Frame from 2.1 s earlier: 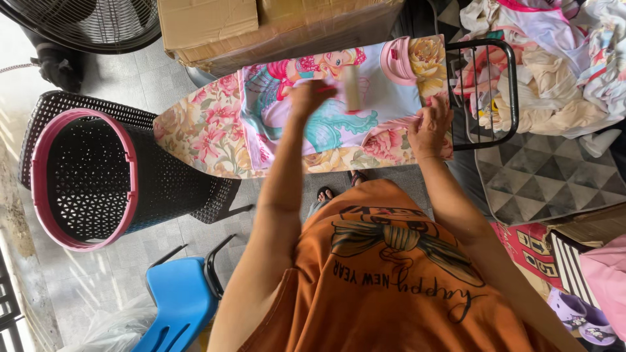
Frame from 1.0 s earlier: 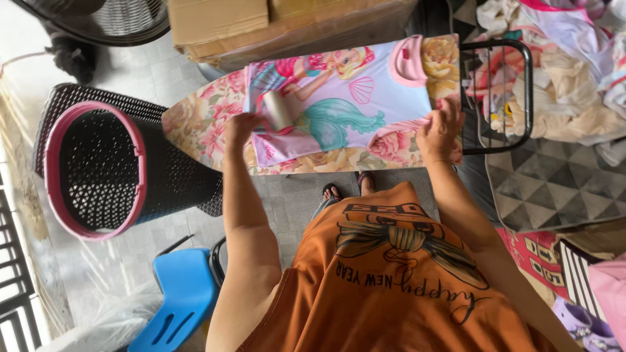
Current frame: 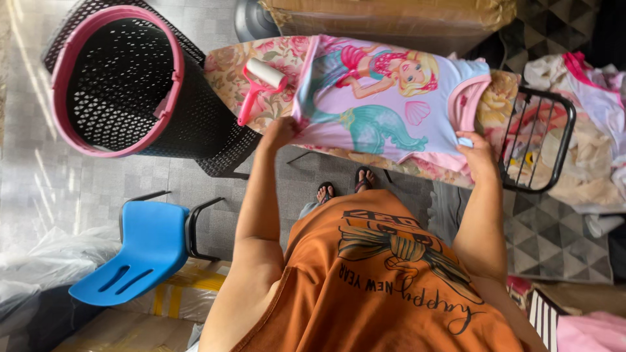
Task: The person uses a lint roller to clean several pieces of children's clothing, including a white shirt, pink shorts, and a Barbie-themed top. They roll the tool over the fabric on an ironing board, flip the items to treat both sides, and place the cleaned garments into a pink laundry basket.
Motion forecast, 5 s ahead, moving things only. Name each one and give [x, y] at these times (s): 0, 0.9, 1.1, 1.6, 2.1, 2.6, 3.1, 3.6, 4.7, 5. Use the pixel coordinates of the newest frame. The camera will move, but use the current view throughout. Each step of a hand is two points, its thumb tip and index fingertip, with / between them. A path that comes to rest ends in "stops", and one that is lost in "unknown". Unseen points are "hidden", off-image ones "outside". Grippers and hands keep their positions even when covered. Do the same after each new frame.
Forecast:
Barbie mermaid top: [389, 101] [391, 117] [389, 125] [397, 114] [421, 54] [396, 92] [392, 108] [398, 112] [388, 115] [384, 115]
left hand: [300, 129]/[297, 130] [316, 95]/[298, 89] [316, 92]/[310, 92] [299, 40]/[300, 28] [300, 46]/[305, 40] [296, 112]/[299, 107] [290, 131]/[289, 127] [350, 133]/[340, 105] [382, 106]/[383, 81] [314, 66]/[300, 44]
right hand: [454, 146]/[456, 132] [475, 132]/[481, 138] [458, 129]/[468, 130] [511, 81]/[517, 71] [516, 97]/[536, 71] [470, 139]/[482, 121] [474, 150]/[490, 138] [421, 143]/[439, 122] [402, 111]/[411, 88] [443, 99]/[466, 79]

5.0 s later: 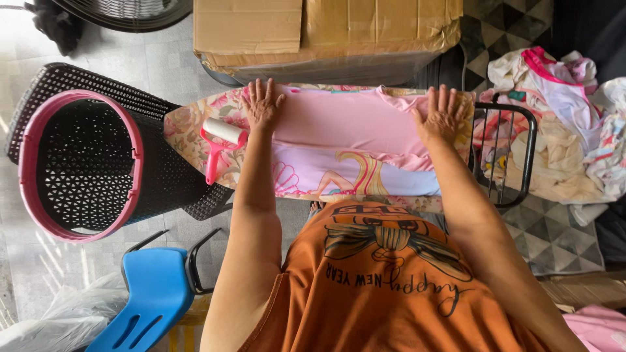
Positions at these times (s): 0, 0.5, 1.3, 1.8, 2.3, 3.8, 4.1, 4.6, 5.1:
pink lint roller: [220, 140] [229, 136] [396, 160] [345, 130] [272, 124] [222, 124] stops
Barbie mermaid top: [352, 140] [365, 135] [365, 135] [365, 135] [365, 135] [354, 144] [354, 152] stops
left hand: [284, 96]/[268, 76] [239, 151]/[218, 143] [377, 159]/[370, 153] [328, 129]/[323, 128] [263, 122]/[261, 122] [289, 99]/[286, 93] [268, 122]/[268, 118] [273, 157]/[279, 147] [328, 146]/[321, 126]
right hand: [415, 109]/[435, 86] [325, 166]/[318, 142] [433, 145]/[445, 125] [434, 127]/[444, 110] [425, 123]/[432, 107] [440, 105]/[439, 100] [451, 124]/[450, 118] [455, 162]/[451, 154] [365, 151]/[369, 129]

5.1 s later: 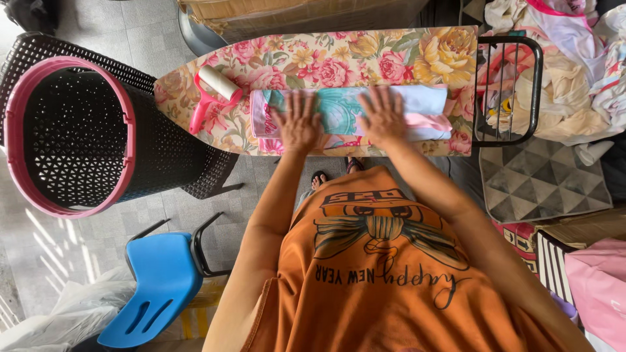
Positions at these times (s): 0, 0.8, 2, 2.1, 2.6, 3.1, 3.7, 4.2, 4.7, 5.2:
Barbie mermaid top: [347, 113] [368, 110] [388, 118] [382, 118] [377, 120] [250, 149] [142, 179] [54, 213] [83, 169] [136, 166]
left hand: [320, 113]/[311, 93] [296, 121]/[289, 107] [385, 129]/[384, 101] [379, 127]/[375, 98] [340, 128]/[335, 121] [221, 177]/[220, 164] [127, 201]/[112, 193] [43, 231]/[26, 227] [75, 198]/[64, 190] [124, 191]/[114, 189]
right hand: [359, 115]/[362, 92] [408, 105]/[418, 87] [396, 113]/[408, 89] [399, 112]/[421, 86] [405, 110]/[412, 99] [301, 124]/[295, 114] [203, 178]/[199, 176] [103, 165]/[94, 191] [113, 145]/[108, 136] [139, 141]/[135, 122]

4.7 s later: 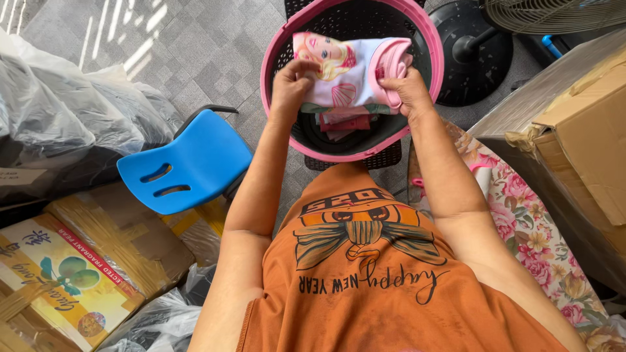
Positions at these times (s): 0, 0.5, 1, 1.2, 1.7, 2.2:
Barbie mermaid top: [350, 72] [351, 99] [351, 99] [351, 99] hidden hidden
left hand: [312, 81]/[318, 67] [318, 101]/[311, 85] [360, 163]/[363, 154] [386, 208]/[387, 199] [467, 292]/[470, 284] outside/[520, 350]
right hand: [381, 81]/[383, 65] [384, 92]/[396, 71] [420, 165]/[417, 154] [444, 218]/[442, 209] [517, 330]/[518, 324] outside

